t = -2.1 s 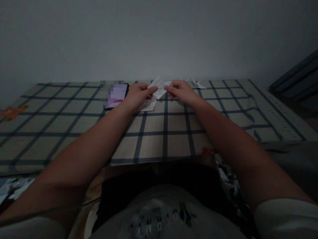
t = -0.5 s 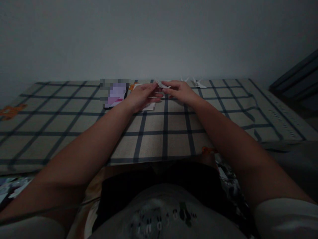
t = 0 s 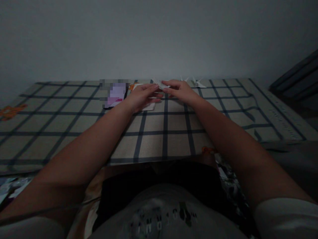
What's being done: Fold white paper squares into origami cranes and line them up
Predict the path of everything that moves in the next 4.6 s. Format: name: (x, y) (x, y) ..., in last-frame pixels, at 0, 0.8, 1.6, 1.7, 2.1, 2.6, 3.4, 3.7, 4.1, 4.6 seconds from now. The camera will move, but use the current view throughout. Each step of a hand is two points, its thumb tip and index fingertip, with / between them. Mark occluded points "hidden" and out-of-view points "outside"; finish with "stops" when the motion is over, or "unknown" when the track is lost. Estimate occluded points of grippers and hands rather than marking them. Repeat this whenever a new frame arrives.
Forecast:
partly folded white printed paper: (160, 86) (160, 90) (157, 94) (156, 94) (157, 93) (158, 92) (156, 91) (156, 92) (155, 89) (155, 87)
left hand: (160, 85)/(160, 89) (159, 96)/(161, 92) (161, 92)/(160, 92) (160, 93)/(159, 92) (162, 93)/(161, 93) (159, 91)/(158, 91) (157, 88)/(156, 88) (158, 92)/(156, 90) stops
right hand: (161, 90)/(159, 85) (162, 85)/(165, 94) (161, 94)/(153, 88) (160, 93)/(154, 90) (162, 92)/(156, 87) (157, 85)/(162, 87) (162, 97)/(158, 95) (162, 96)/(160, 96) (159, 93)/(151, 81) (158, 88)/(155, 77)

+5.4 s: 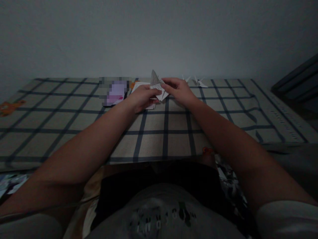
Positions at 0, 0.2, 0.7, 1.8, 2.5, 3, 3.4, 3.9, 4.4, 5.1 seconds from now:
partly folded white printed paper: (158, 87) (159, 88) (159, 89) (156, 92) (156, 94) (157, 94) (156, 95) (156, 92) stops
right hand: (159, 86)/(156, 82) (158, 86)/(156, 82) (160, 86)/(155, 81) (162, 92)/(153, 83) (160, 98)/(155, 87) (160, 93)/(154, 87) (162, 93)/(157, 92) (158, 89)/(155, 80) (161, 96)/(155, 85) (159, 98)/(154, 86)

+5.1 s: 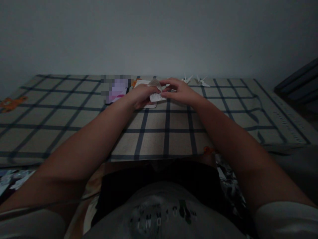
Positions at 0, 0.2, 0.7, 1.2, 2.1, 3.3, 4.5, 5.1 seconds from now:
partly folded white printed paper: (157, 91) (157, 90) (157, 92) (158, 92) (159, 91) (162, 91) (162, 88) (161, 86)
right hand: (161, 96)/(156, 84) (159, 94)/(155, 85) (159, 93)/(155, 84) (160, 94)/(155, 83) (159, 92)/(156, 86) (163, 89)/(158, 81) (163, 86)/(167, 90) (161, 86)/(166, 91)

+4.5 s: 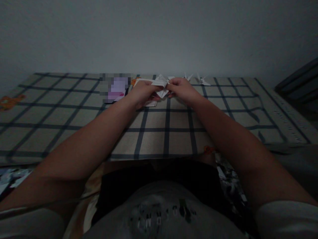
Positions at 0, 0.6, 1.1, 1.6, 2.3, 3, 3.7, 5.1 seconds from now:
partly folded white printed paper: (161, 86) (160, 84) (159, 81) (160, 81) (161, 81) (162, 89) (162, 92) (160, 97)
left hand: (163, 88)/(163, 87) (163, 88)/(160, 89) (162, 88)/(161, 89) (164, 91)/(162, 92) (164, 95)/(162, 96) (164, 78)/(159, 80) (162, 83)/(159, 83) (163, 78)/(157, 83)
right hand: (163, 85)/(167, 89) (161, 85)/(166, 89) (162, 84)/(167, 90) (162, 85)/(168, 90) (164, 81)/(163, 72) (162, 84)/(164, 86) (161, 85)/(163, 88) (161, 88)/(163, 90)

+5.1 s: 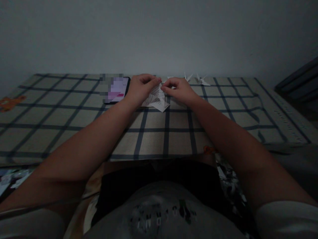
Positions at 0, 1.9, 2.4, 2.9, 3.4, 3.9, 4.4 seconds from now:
partly folded white printed paper: (160, 97) (161, 88) (160, 85) (160, 87) (160, 86) (165, 80) (164, 86)
left hand: (162, 79)/(157, 84) (159, 84)/(160, 79) (161, 83)/(159, 83) (160, 84)/(159, 86) (160, 83)/(158, 85) (158, 74)/(162, 78) (165, 82)/(162, 83)
right hand: (161, 89)/(162, 91) (161, 84)/(160, 82) (162, 82)/(163, 83) (162, 84)/(163, 85) (161, 84)/(164, 84) (165, 77)/(168, 81) (162, 81)/(165, 84)

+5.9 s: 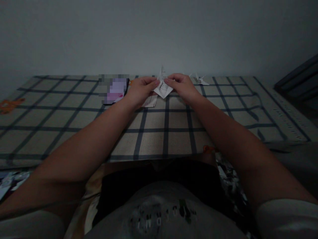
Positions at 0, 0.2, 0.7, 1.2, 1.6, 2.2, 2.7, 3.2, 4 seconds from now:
partly folded white printed paper: (163, 86) (163, 86) (163, 87) (163, 88) (163, 91) (164, 93) stops
left hand: (161, 80)/(161, 83) (162, 81)/(161, 83) (161, 84)/(158, 84) (162, 84)/(157, 85) (162, 87)/(158, 87) (164, 87)/(161, 90) (163, 88)/(160, 92) stops

